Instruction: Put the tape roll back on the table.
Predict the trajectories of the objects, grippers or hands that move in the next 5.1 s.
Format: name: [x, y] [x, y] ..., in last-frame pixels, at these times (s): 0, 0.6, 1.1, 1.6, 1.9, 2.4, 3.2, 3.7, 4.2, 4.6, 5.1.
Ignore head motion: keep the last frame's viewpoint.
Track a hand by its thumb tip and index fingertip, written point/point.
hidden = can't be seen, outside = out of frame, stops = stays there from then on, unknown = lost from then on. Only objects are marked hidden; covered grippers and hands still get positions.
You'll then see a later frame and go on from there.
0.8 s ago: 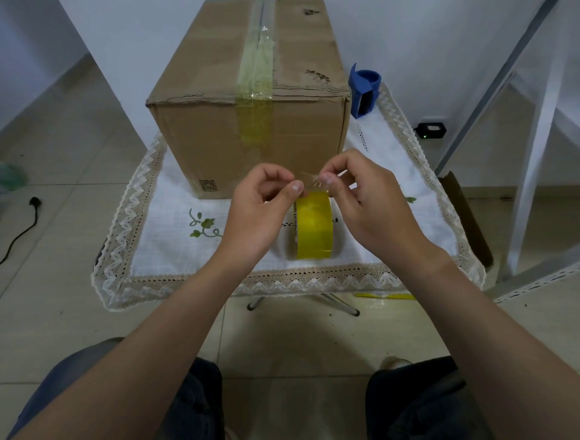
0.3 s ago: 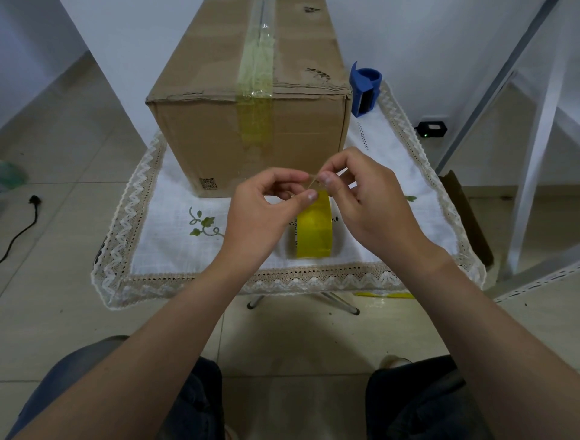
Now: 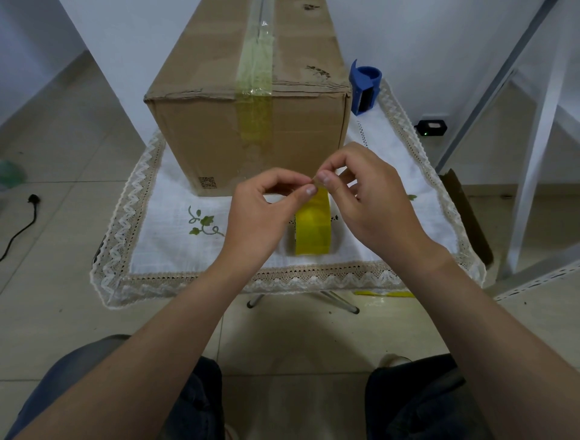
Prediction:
left hand: [312, 189]/[311, 183] [305, 183]/[307, 181] [305, 184]/[308, 183] [307, 186]/[308, 184] [307, 187]/[307, 183] [305, 186]/[308, 174] [302, 183]/[304, 175] [303, 186]/[303, 176] [274, 153]/[293, 175] [302, 183]/[308, 181] [305, 183]/[310, 190]
right hand: [323, 173]/[323, 178] [321, 179]/[337, 124] [324, 174]/[313, 181] [318, 175]/[312, 184] [313, 178]/[306, 187] [313, 181]/[306, 186] [309, 196]/[312, 198] stops

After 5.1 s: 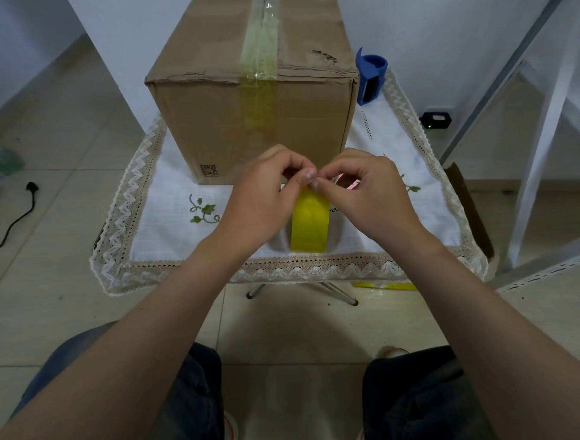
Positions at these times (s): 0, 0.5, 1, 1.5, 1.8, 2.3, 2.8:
yellow tape roll: [310, 219] [316, 216] [324, 193] [324, 184] [348, 155] [411, 150] [402, 160]
left hand: [309, 172]/[314, 178] [291, 158]/[306, 165] [321, 195]/[333, 198] [329, 203]/[323, 206] [319, 173]/[334, 164] [283, 172]/[288, 173] [284, 200]/[297, 191]
right hand: [314, 182]/[316, 185] [317, 178]/[321, 185] [332, 161]/[341, 161] [325, 169]/[316, 177] [356, 136]/[339, 151] [391, 149]/[403, 160] [376, 165]/[389, 176]

